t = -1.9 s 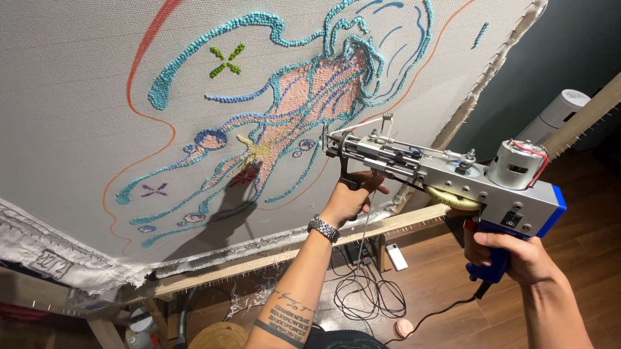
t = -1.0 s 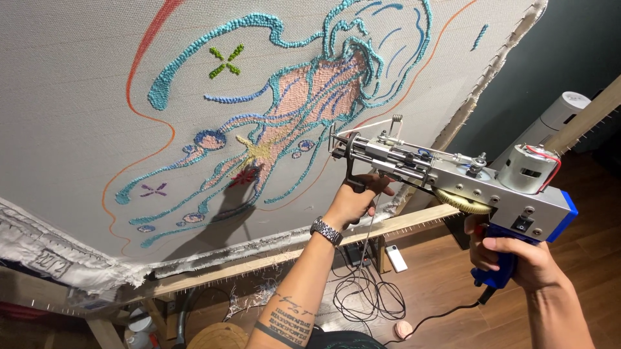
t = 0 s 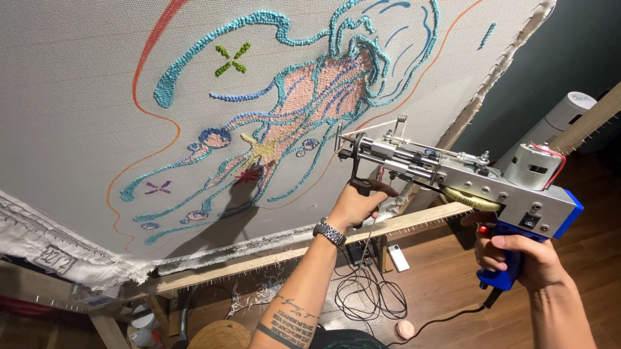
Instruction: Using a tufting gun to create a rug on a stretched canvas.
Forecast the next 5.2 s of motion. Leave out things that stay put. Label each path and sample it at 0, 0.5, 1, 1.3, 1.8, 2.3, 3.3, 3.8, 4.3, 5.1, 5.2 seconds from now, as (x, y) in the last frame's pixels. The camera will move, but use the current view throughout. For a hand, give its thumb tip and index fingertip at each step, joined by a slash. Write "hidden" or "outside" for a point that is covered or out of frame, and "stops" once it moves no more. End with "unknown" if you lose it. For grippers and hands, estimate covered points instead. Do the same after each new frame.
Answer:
silver and blue tufting gun: (476, 186) (475, 187) (477, 188) (483, 188) (488, 186) (494, 178) (470, 140) (465, 136) (440, 126) (418, 129) (419, 129)
left hand: (385, 196)/(394, 198) (383, 190)/(398, 184) (383, 194)/(398, 192) (391, 197)/(397, 199) (399, 181)/(403, 191) (398, 178)/(406, 184) (402, 128)/(396, 128) (401, 128)/(394, 126) (387, 117)/(385, 118) (376, 113)/(370, 107) (372, 112)/(368, 104)
right hand: (498, 243)/(483, 230) (496, 245)/(474, 224) (497, 247)/(471, 222) (504, 247)/(477, 224) (507, 248)/(484, 223) (512, 244)/(494, 212) (475, 204)/(459, 175) (467, 199)/(458, 185) (434, 185)/(434, 162) (401, 179)/(401, 172) (403, 177)/(402, 168)

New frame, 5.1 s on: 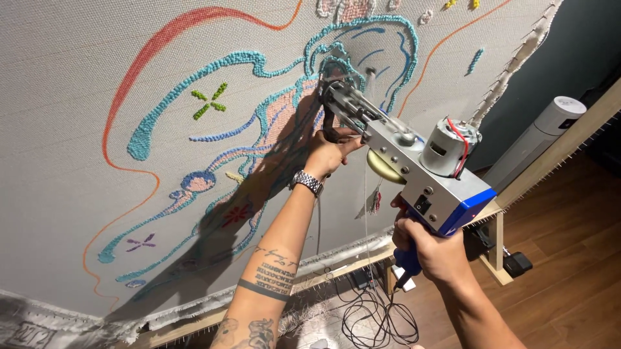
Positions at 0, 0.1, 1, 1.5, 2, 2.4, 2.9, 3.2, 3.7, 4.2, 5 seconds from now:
silver and blue tufting gun: (408, 162) (410, 161) (450, 160) (482, 171) (475, 176) (463, 169) (445, 160) (417, 163) (413, 159) (415, 162) (438, 167)
left hand: (364, 143)/(357, 136) (360, 141)/(355, 133) (380, 146)/(382, 146) (403, 154)/(406, 157) (400, 167)/(398, 168) (395, 165)/(394, 168) (391, 158)/(389, 156) (371, 141)/(363, 138) (364, 144)/(362, 141) (366, 144)/(365, 144) (378, 148)/(379, 146)
right hand: (398, 222)/(397, 216) (400, 220)/(397, 212) (460, 232)/(456, 213) (492, 250)/(481, 232) (488, 256)/(479, 236) (476, 243)/(464, 221) (459, 232)/(447, 207) (413, 217)/(417, 221) (405, 215)/(409, 227) (415, 226)/(410, 205) (442, 234)/(439, 210)

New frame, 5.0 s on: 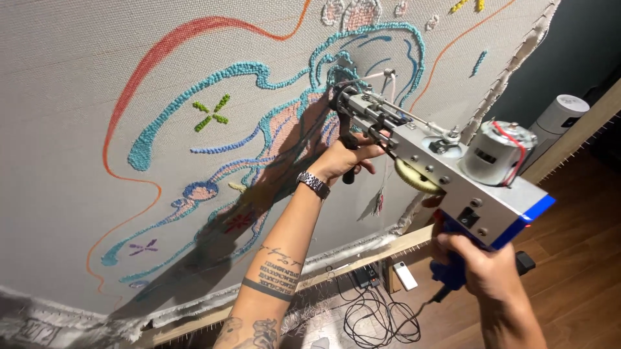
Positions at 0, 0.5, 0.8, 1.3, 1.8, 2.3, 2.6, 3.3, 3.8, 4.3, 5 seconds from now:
silver and blue tufting gun: (441, 171) (494, 187) (496, 186) (459, 171) (443, 164) (422, 168) (425, 167) (452, 172) (520, 199) (356, 193) (296, 221)
left hand: (379, 151)/(380, 149) (411, 166)/(415, 169) (411, 178)/(403, 181) (397, 171)/(395, 168) (390, 158)/(386, 160) (369, 148)/(364, 160) (370, 146)/(365, 149) (387, 156)/(388, 152) (424, 177)/(422, 183) (293, 212)/(290, 209) (281, 215)/(280, 212)
right hand: (445, 239)/(442, 215) (507, 267)/(491, 240) (514, 271)/(499, 243) (475, 246)/(461, 221) (453, 235)/(443, 207) (425, 237)/(423, 229) (427, 235)/(426, 227) (457, 244)/(454, 227) (535, 280)/(520, 237) (500, 172)/(422, 174) (331, 106)/(332, 101)

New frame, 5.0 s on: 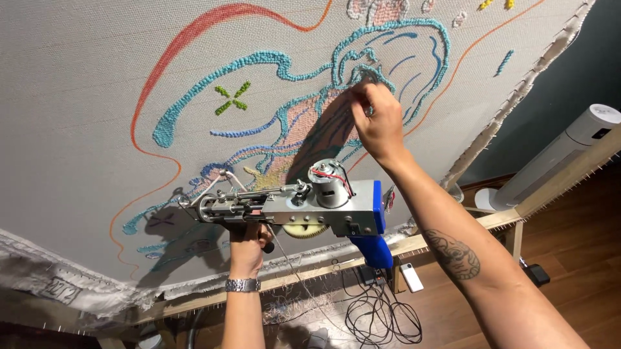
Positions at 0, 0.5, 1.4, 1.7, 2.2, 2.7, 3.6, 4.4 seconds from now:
silver and blue tufting gun: (306, 210) (315, 214) (327, 212) (345, 201) (340, 220) (351, 226) (489, 256) (493, 266)
left hand: (292, 203)/(291, 200) (272, 228)/(271, 226) (278, 233)/(280, 232) (285, 234)/(287, 234) (284, 234)/(286, 236) (324, 218)/(329, 222) (385, 242)/(390, 243) (374, 253)/(388, 240)
right hand: (351, 99)/(353, 94) (354, 100)/(360, 97) (369, 114)/(364, 119) (402, 155)/(382, 159) (362, 102)/(365, 97) (439, 240)/(390, 230) (508, 318)/(485, 294) (507, 332)/(483, 305)

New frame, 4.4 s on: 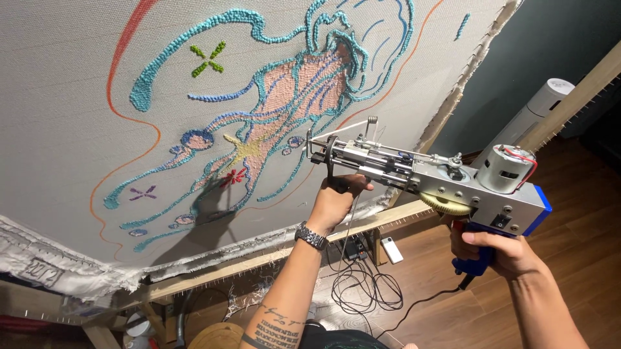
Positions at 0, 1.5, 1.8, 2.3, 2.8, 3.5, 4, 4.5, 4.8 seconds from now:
silver and blue tufting gun: (455, 188) (443, 132) (443, 134) (448, 136) (433, 122) (393, 123) (391, 121) (417, 125) (447, 130)
left hand: (354, 194)/(365, 181) (376, 113)/(374, 124) (377, 114)/(376, 123) (380, 115)/(379, 127) (373, 105)/(373, 113) (344, 99)/(336, 113) (348, 94)/(344, 107) (367, 106)/(367, 102) (384, 111)/(390, 118)
right hand: (468, 240)/(449, 224) (439, 189)/(430, 167) (442, 191)/(442, 183) (448, 194)/(447, 187) (421, 175)/(427, 173) (377, 175)/(377, 188) (376, 174)/(376, 184) (398, 173)/(405, 176) (444, 193)/(450, 186)

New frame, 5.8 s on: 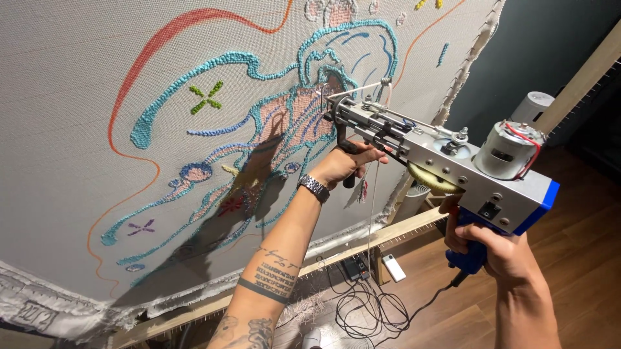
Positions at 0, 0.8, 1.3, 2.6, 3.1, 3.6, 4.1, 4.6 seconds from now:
silver and blue tufting gun: (450, 168) (441, 154) (420, 142) (423, 148) (389, 153) (382, 152) (386, 150) (387, 147)
left hand: (381, 151)/(378, 160) (376, 154)/(375, 157) (368, 145)/(366, 143) (374, 141)/(371, 145) (352, 139)/(349, 138) (318, 123)/(290, 126) (317, 119)/(293, 128) (316, 118)/(288, 114)
right hand: (463, 232)/(454, 206) (445, 216)/(428, 193) (416, 198)/(418, 195) (426, 205)/(420, 183) (390, 206)/(399, 195) (371, 205)/(366, 192) (369, 200)/(370, 192) (361, 198)/(358, 180)

